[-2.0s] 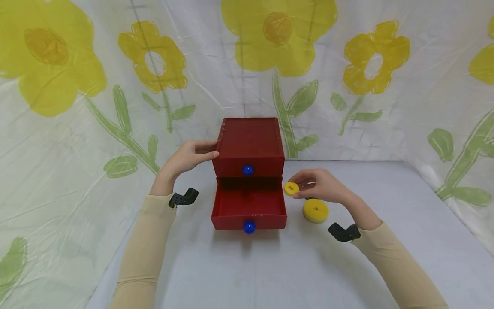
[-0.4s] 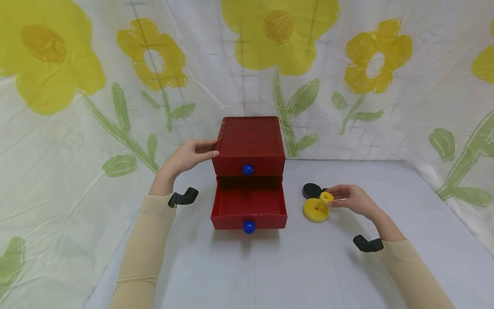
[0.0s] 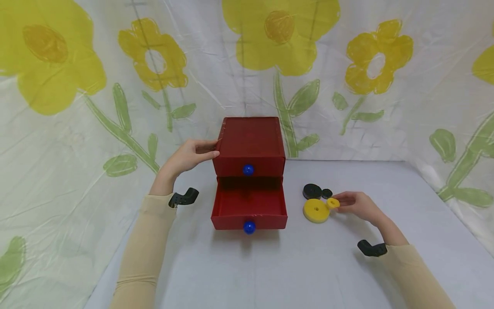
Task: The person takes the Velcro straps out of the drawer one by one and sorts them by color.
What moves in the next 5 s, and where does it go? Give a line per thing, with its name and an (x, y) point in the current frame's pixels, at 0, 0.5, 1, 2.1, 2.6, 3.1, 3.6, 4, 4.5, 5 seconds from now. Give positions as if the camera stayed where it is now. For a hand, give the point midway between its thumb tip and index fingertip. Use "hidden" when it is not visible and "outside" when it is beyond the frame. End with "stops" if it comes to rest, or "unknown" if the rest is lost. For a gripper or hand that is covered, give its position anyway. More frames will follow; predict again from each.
right hand: (331, 204) (332, 208) (330, 211) (333, 206) (325, 202) (311, 205) (286, 220) (266, 230) (253, 236) (246, 235)

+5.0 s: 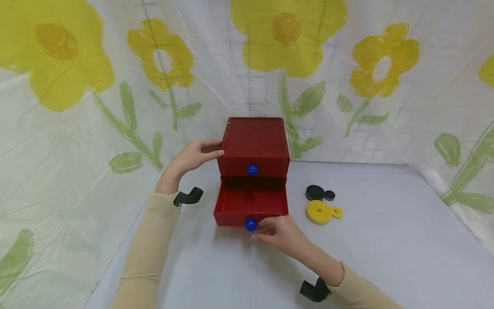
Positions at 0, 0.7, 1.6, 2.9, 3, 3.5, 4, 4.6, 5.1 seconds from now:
red drawer with blue knob: (251, 215) (252, 200) (253, 184) stops
right hand: (250, 234) (250, 216) (250, 195) (253, 204) (252, 205) (249, 210) (249, 210) (249, 211) (249, 218)

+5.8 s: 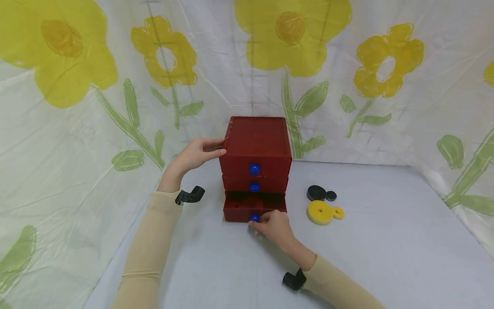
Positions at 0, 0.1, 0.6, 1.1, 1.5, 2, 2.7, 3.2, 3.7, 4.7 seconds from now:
red drawer with blue knob: (254, 211) (254, 212) (254, 215) (254, 218) (254, 221) stops
right hand: (250, 226) (250, 228) (250, 232) (250, 236) (250, 239) (249, 242) (253, 236) (259, 219) (254, 207) (248, 215)

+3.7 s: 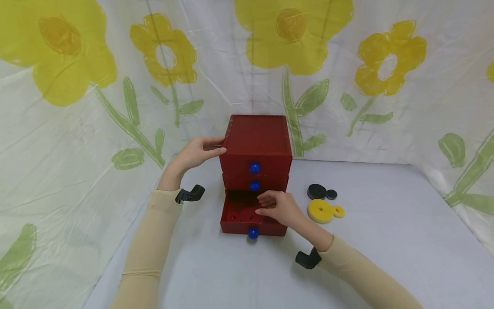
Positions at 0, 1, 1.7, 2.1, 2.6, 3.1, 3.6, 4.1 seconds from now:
large red Velcro roll: (251, 215) (251, 215) (250, 215) (251, 214) (256, 210) (262, 207) (273, 209) (287, 212)
right hand: (254, 206) (248, 213) (251, 215) (250, 214) (252, 211) (258, 208) (269, 209) (283, 212)

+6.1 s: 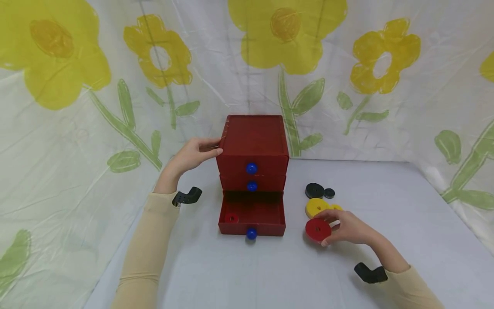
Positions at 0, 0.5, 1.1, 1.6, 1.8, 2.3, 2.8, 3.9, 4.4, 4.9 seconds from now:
right hand: (316, 231) (318, 234) (320, 233) (322, 232) (322, 232) (323, 224) (307, 215) (267, 207) (249, 209) (237, 211)

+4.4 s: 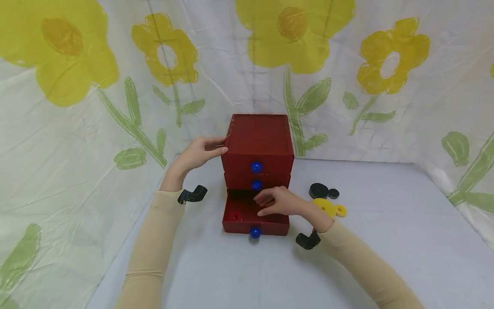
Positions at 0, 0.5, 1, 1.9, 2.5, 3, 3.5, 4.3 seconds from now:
small red Velcro roll: (235, 216) (235, 216) (235, 216) (235, 216) (236, 217) (236, 216) (242, 214) (262, 208)
right hand: (253, 208) (241, 209) (236, 212) (234, 217) (233, 218) (234, 217) (240, 216) (259, 210)

